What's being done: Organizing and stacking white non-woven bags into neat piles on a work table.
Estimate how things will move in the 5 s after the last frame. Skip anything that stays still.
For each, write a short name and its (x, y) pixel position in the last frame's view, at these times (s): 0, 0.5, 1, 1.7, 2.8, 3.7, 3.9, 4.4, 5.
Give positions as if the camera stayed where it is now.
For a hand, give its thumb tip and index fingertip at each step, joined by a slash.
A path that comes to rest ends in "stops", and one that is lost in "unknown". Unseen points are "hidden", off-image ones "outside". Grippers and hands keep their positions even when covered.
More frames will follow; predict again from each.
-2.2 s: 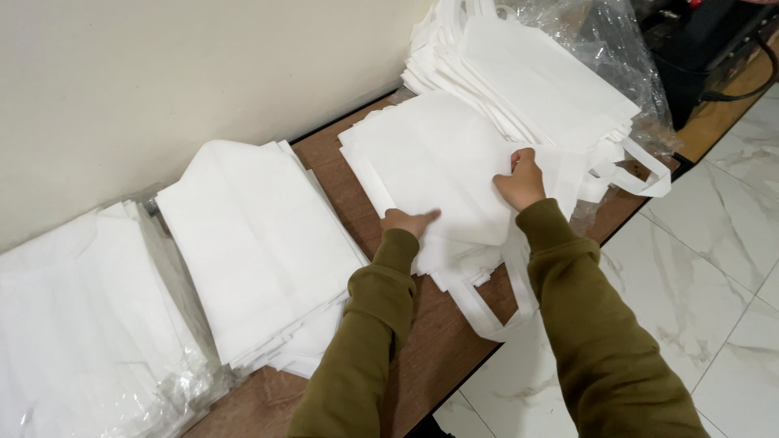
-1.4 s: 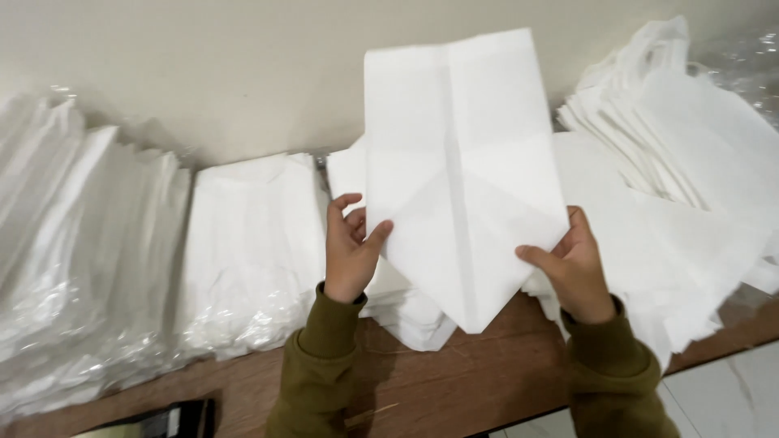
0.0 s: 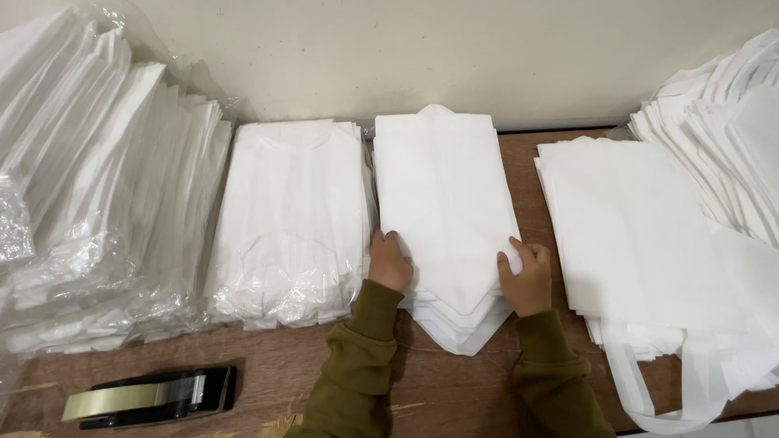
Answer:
white non-woven bag: (444, 204) (446, 205) (469, 231) (469, 231) (469, 231) (469, 231) (469, 231) hidden hidden
white non-woven bag: (626, 231) (626, 231) (626, 231) (633, 241) (630, 143) (473, 80) (453, 123) (445, 190) (442, 204)
left hand: (405, 257)/(393, 236) (405, 259)/(392, 239) (442, 243)/(436, 223) (614, 308)/(576, 285) (538, 187)/(557, 158) (417, 195)/(410, 148) (411, 236)/(405, 191) (419, 258)/(410, 241) (416, 270)/(406, 233)
right hand: (501, 256)/(512, 241) (501, 255)/(512, 240) (546, 242)/(554, 233) (696, 307)/(748, 306) (724, 192)/(724, 170) (510, 175)/(536, 146) (499, 212)/(509, 192) (513, 258)/(502, 241) (483, 270)/(493, 240)

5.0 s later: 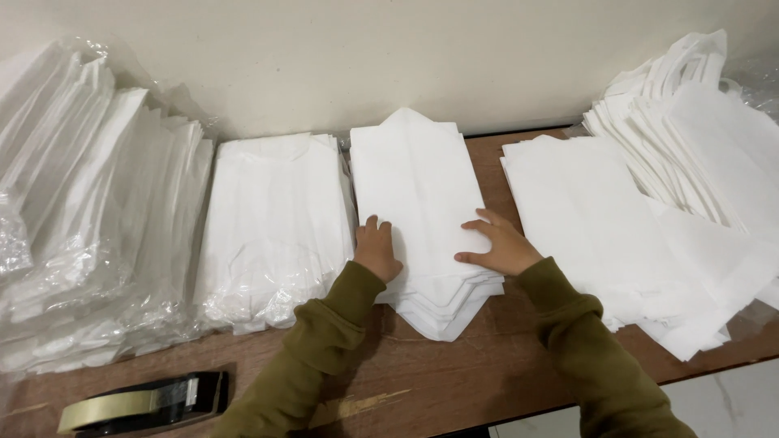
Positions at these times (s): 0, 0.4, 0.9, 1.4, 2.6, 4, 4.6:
white non-woven bag: (578, 217) (578, 217) (578, 217) (600, 213) (643, 252) (421, 202) (418, 201)
left hand: (396, 263)/(385, 230) (396, 272)/(375, 243) (415, 260)/(414, 226) (574, 282)/(541, 257) (569, 274)/(564, 261) (388, 257)/(361, 221) (401, 259)/(384, 250)
right hand: (456, 256)/(465, 230) (453, 264)/(462, 235) (488, 235)/(491, 221) (637, 269)/(679, 265) (712, 264)/(694, 248) (474, 244)/(502, 210) (453, 246)/(465, 231)

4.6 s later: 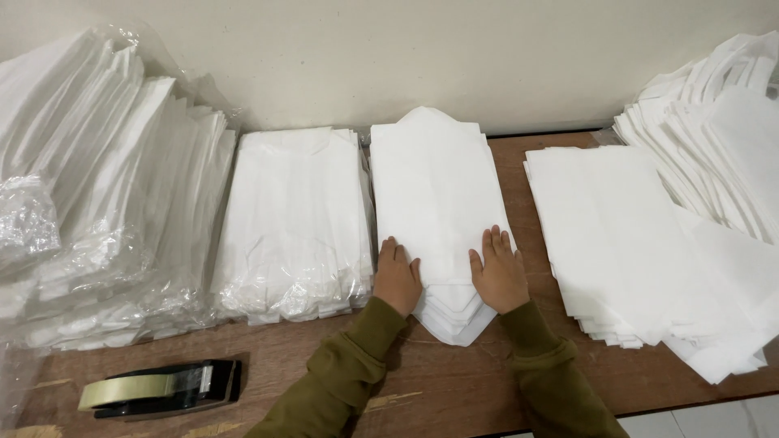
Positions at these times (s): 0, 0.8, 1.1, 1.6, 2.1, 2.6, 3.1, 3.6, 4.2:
white non-woven bag: (602, 234) (602, 234) (606, 233) (604, 232) (611, 236) (651, 258) (487, 201) (436, 203) (435, 203)
left hand: (418, 259)/(401, 248) (552, 265)/(539, 252) (618, 291)/(562, 267) (597, 279)/(545, 271) (568, 249)/(544, 252) (571, 265)/(563, 255) (417, 233)/(407, 212) (392, 231)/(381, 218) (411, 236)/(387, 222)
right hand: (472, 248)/(485, 233) (627, 243)/(635, 237) (675, 278)/(708, 280) (666, 292)/(698, 279) (673, 279)/(679, 255) (727, 334)/(733, 273) (563, 276)/(560, 225) (492, 245)/(509, 220) (487, 234)/(494, 209)

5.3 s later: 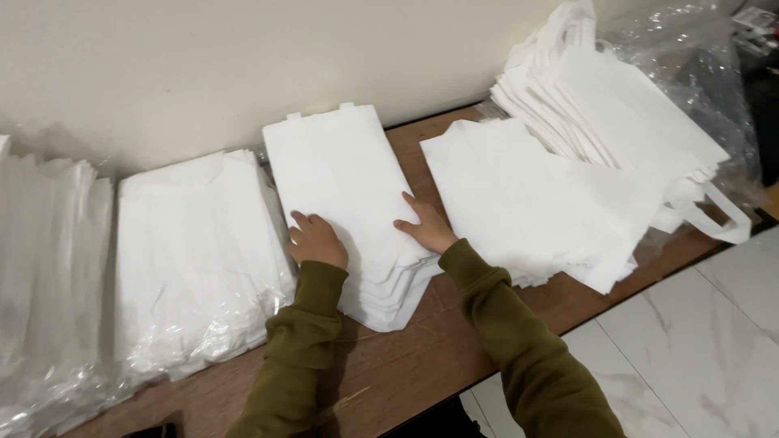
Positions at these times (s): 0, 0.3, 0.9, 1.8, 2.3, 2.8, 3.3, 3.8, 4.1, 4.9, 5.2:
white non-woven bag: (502, 201) (502, 201) (516, 198) (530, 189) (349, 119) (332, 182) (336, 188) (341, 187) (344, 192) (344, 202) (344, 202)
left hand: (335, 245)/(307, 223) (457, 227)/(442, 215) (491, 248)/(454, 233) (486, 228)/(477, 213) (317, 194)/(279, 167) (313, 243)/(291, 222) (320, 253)/(312, 237) (321, 259)/(314, 249) (318, 259)/(309, 244) (490, 248)/(449, 238) (494, 243)/(471, 229)
right hand: (397, 220)/(406, 194) (492, 204)/(504, 195) (550, 244)/(588, 231) (596, 230)/(585, 200) (416, 174)/(425, 150) (390, 218)/(401, 189) (404, 227)/(406, 214) (400, 231)/(404, 219) (407, 226)/(409, 216) (538, 229)/(573, 217) (555, 221)/(561, 208)

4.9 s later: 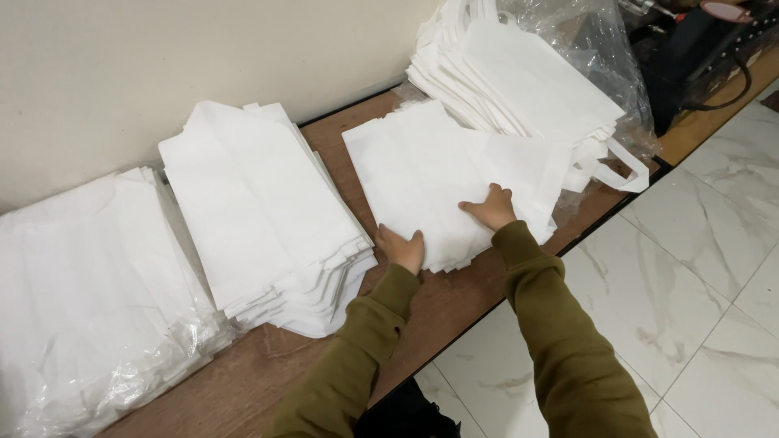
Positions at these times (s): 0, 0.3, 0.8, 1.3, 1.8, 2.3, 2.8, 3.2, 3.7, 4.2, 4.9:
white non-woven bag: (417, 183) (425, 184) (410, 183) (289, 240) (242, 221) (239, 213) (242, 207) (249, 193) (248, 201) stops
white non-woven bag: hidden hidden hidden hidden (431, 186) (431, 186) (431, 186) (431, 186) (431, 186) (450, 189) (424, 142)
left hand: (419, 231)/(379, 226) (419, 226)/(397, 215) (364, 200)/(355, 202) (227, 280)/(223, 262) (175, 251)/(188, 243) (208, 256)/(180, 244) (245, 250)/(228, 245) (258, 262)/(237, 254) (297, 231)/(279, 201) (430, 239)/(389, 222) (371, 202)/(371, 162)
right hand: (461, 205)/(493, 189) (477, 195)/(482, 181) (484, 186)/(486, 167) (420, 212)/(419, 181) (353, 170)/(339, 166) (322, 200)/(330, 188) (299, 221)/(311, 196) (302, 226)/(314, 201) (371, 191)/(376, 182) (492, 222)/(523, 207) (486, 162)/(491, 156)

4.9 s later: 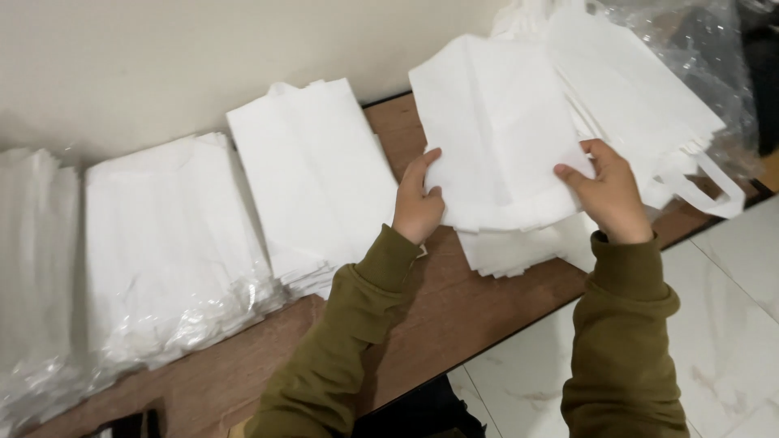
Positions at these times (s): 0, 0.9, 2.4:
white non-woven bag: (497, 136) (301, 171) (313, 173)
left hand: (431, 191)/(436, 151) (269, 244)/(264, 218) (289, 226)/(281, 222)
right hand: (559, 164)/(566, 159) (369, 201)/(384, 170) (402, 191)/(404, 183)

